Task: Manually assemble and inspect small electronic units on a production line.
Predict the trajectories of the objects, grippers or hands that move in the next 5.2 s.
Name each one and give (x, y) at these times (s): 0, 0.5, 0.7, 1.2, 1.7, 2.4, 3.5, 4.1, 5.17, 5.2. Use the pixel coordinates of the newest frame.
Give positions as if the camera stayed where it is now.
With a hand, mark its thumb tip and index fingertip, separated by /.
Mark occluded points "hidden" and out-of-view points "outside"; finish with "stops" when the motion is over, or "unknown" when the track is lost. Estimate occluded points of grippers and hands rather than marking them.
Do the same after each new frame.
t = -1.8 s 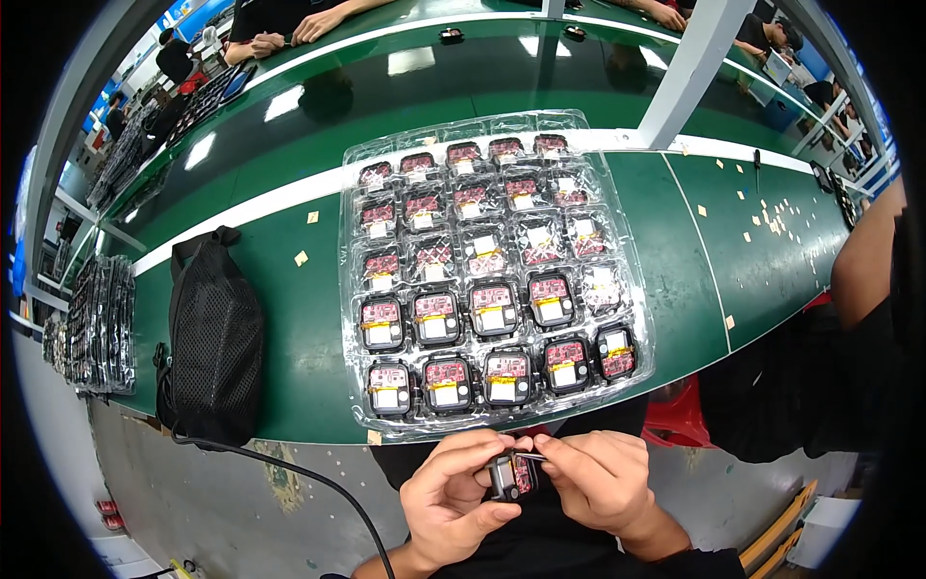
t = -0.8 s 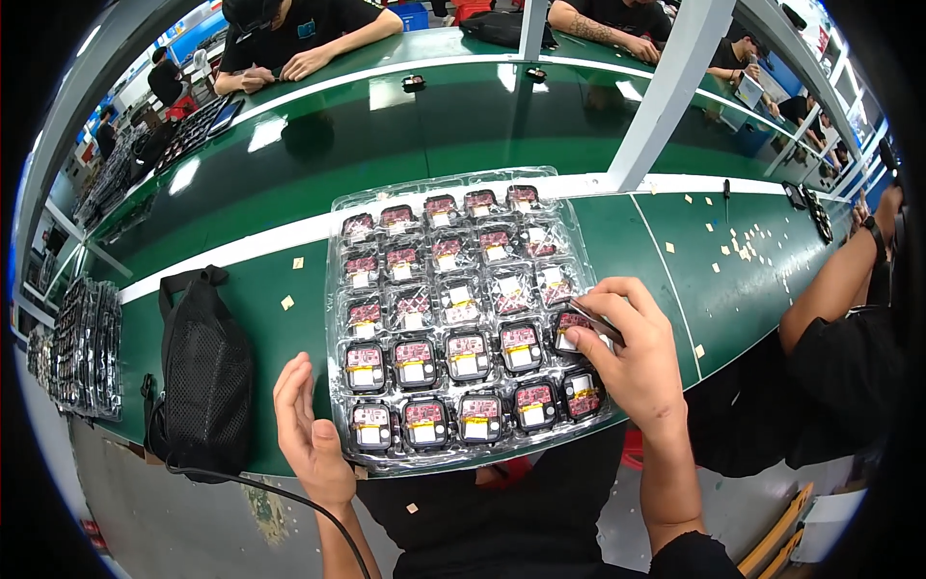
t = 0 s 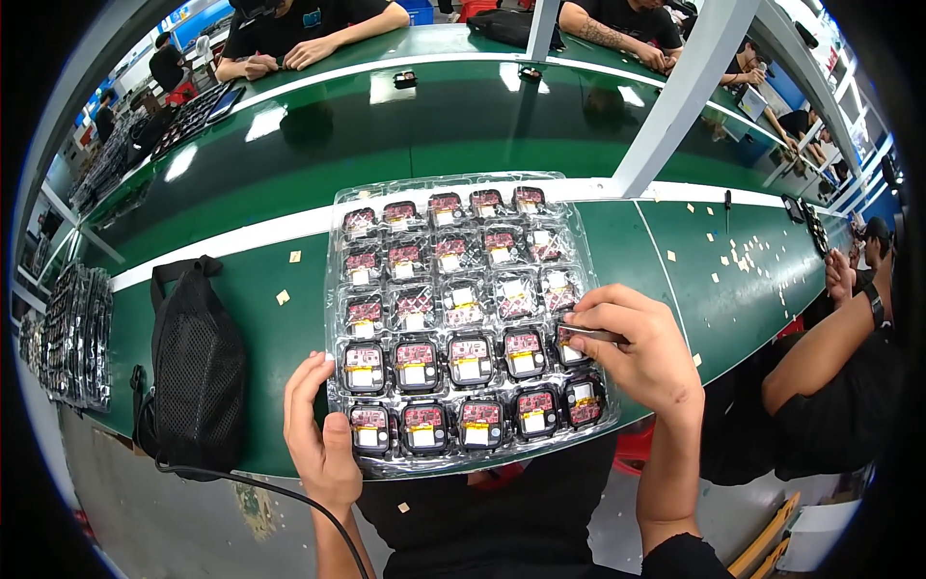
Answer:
metal tweezers: (595, 334) (595, 334) (592, 339) (591, 339) (643, 300) (623, 319) (610, 324) stops
left hand: (335, 414)/(327, 367) (336, 411)/(329, 366) (339, 408)/(331, 367) (340, 412)/(330, 368) (347, 425)/(331, 370) (330, 428)/(326, 374) (314, 422)/(314, 371) (314, 424)/(314, 371) stops
right hand: (577, 344)/(575, 325) (572, 347)/(571, 326) (573, 346)/(574, 327) (569, 345)/(571, 325) (618, 302)/(624, 275) (603, 320)/(599, 317) stops

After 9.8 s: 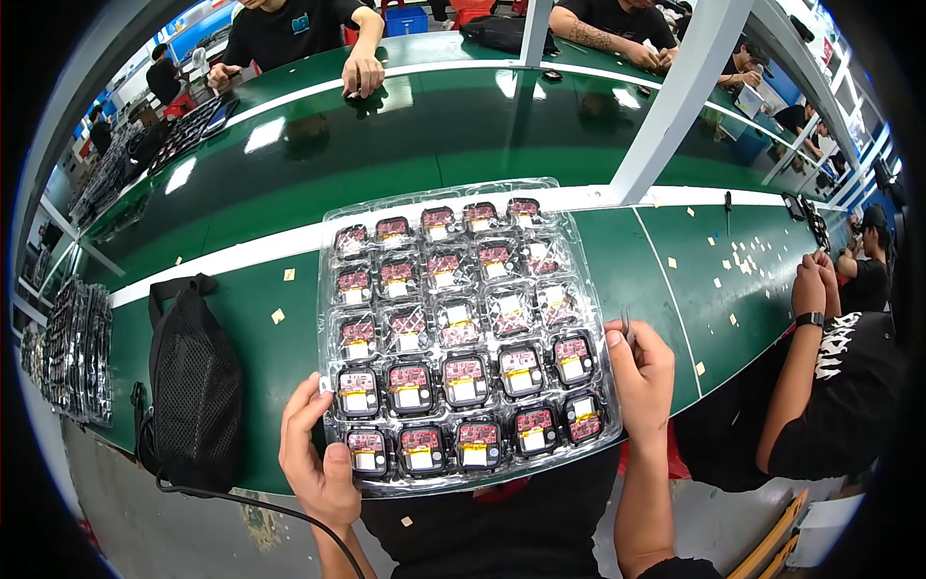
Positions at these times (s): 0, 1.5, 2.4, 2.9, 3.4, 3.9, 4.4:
metal tweezers: (628, 334) (627, 332) (614, 334) (615, 332) (617, 332) (620, 336) (674, 343)
black electronic unit with red board: hidden hidden hidden hidden (720, 291) (720, 291) (680, 335)
left hand: (337, 443)/(324, 394) (337, 443)/(324, 394) (309, 436)/(310, 389) (310, 435)/(311, 389) (315, 437)/(310, 389) (331, 452)/(306, 402) (534, 568)/(522, 531)
right hand: (610, 335)/(606, 333) (610, 335)/(606, 332) (603, 338)/(599, 331) (602, 336)/(600, 330) (602, 336)/(600, 330) (608, 336)/(607, 328) (660, 346)/(685, 327)

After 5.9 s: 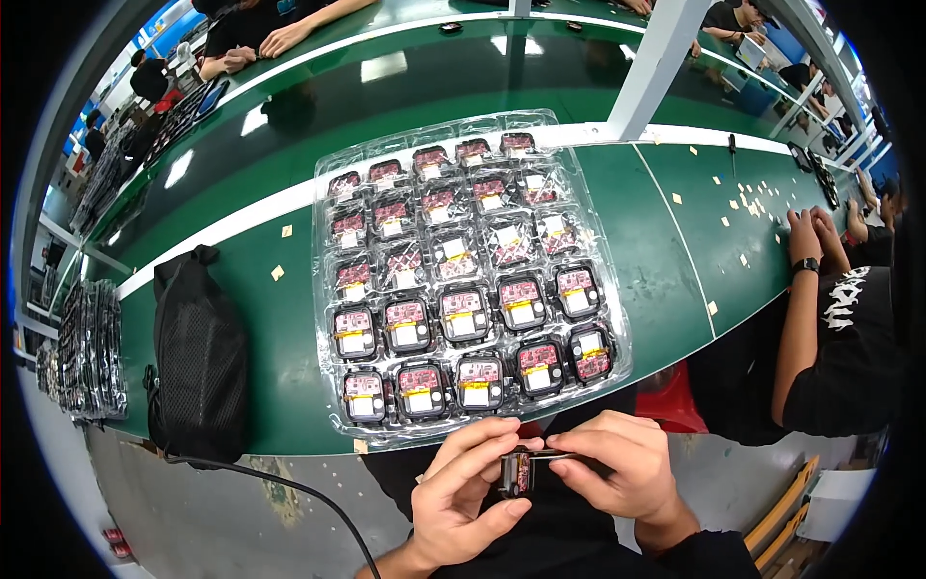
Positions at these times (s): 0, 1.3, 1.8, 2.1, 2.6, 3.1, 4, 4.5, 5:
metal tweezers: (553, 456) (548, 454) (537, 456) (541, 457) (541, 459) (538, 456) (535, 453) (533, 451) (643, 388)
black electronic unit with red board: (517, 473) (527, 464) (521, 470) (526, 473) (527, 474) (521, 469) (516, 473) (515, 470) (428, 464)
left hand: (531, 506)/(515, 434) (533, 503)/(509, 442) (531, 512)/(499, 445) (533, 508)/(508, 445) (532, 507)/(510, 444) (528, 502)/(504, 441) (523, 501)/(500, 436) (521, 495)/(496, 430) (461, 498)/(406, 424)
right hand: (550, 463)/(557, 439) (541, 467)/(548, 448) (552, 454)/(548, 440) (552, 453)/(550, 442) (541, 462)/(549, 447) (538, 458)/(546, 442) (551, 453)/(544, 439) (536, 453)/(537, 441) (615, 385)/(631, 369)

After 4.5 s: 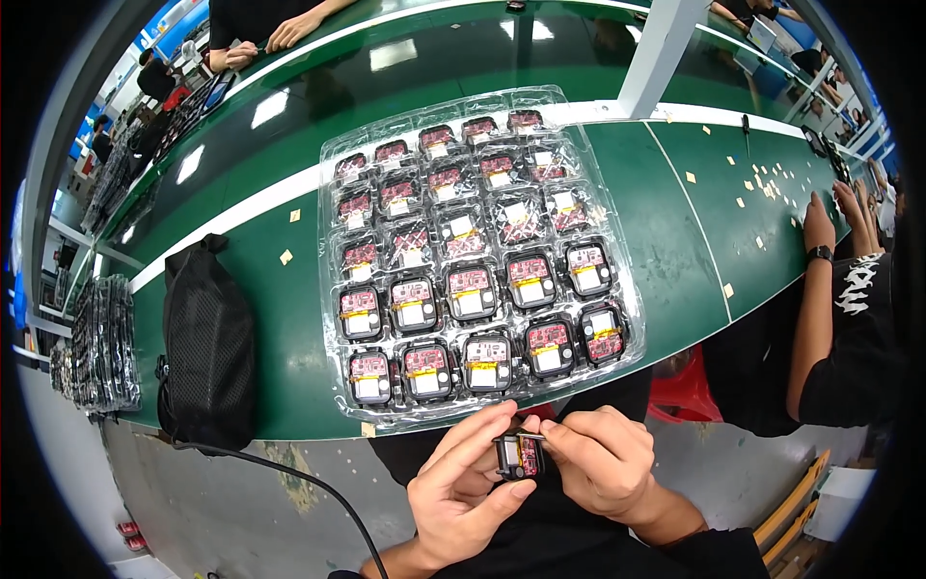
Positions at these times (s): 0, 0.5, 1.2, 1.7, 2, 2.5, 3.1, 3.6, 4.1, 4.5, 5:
metal tweezers: (543, 436) (656, 371) (672, 280) (668, 294) (674, 274) (681, 271) (611, 497) (552, 434) stops
black electronic unit with red board: (519, 456) (429, 446) (347, 249) (361, 243) (350, 249) stops
black electronic unit with red board: hidden hidden (711, 226) (711, 226) (711, 226) (695, 248) (559, 481) (507, 473) (506, 474) (503, 474) (505, 463)
left hand: (528, 482)/(503, 413) (465, 484)/(407, 406) (375, 281)/(353, 251) (406, 309)/(363, 244) (397, 312)/(346, 249) (437, 337)/(371, 246) (541, 505)/(540, 391) (534, 505)/(494, 420) (536, 503)/(497, 416) (537, 501)/(507, 423) (537, 494)/(509, 418)
right hand: (546, 438)/(546, 426) (628, 368)/(645, 350) (665, 284)/(669, 276) (659, 298)/(668, 282) (667, 279)/(677, 263) (671, 265)/(684, 256) (528, 503)/(582, 445) (546, 434)/(560, 421) (551, 437)/(560, 420) (551, 438)/(559, 425) (546, 438)/(554, 419)

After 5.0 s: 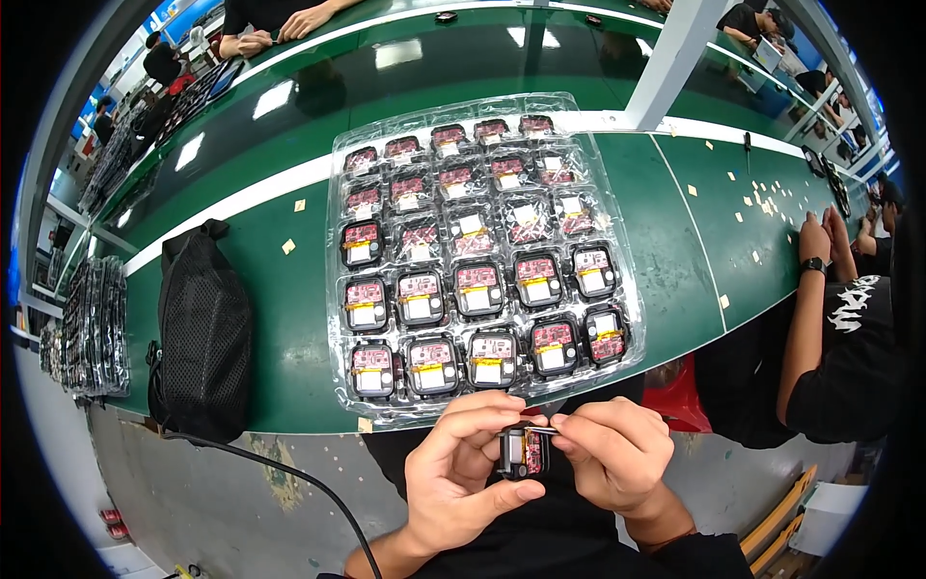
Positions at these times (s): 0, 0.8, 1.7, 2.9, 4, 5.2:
metal tweezers: (550, 430) (550, 431) (683, 273) (667, 279) stops
black electronic unit with red board: (524, 452) (526, 450) (408, 261) (411, 233) stops
left hand: (538, 492)/(512, 416) (541, 490)/(513, 415) (437, 288)/(383, 228) (440, 299)/(416, 242) (443, 408)/(450, 383) (444, 377)/(371, 295)
right hand: (545, 438)/(555, 418) (553, 434)/(560, 419) (683, 279)/(678, 272) (668, 286)/(666, 278) stops

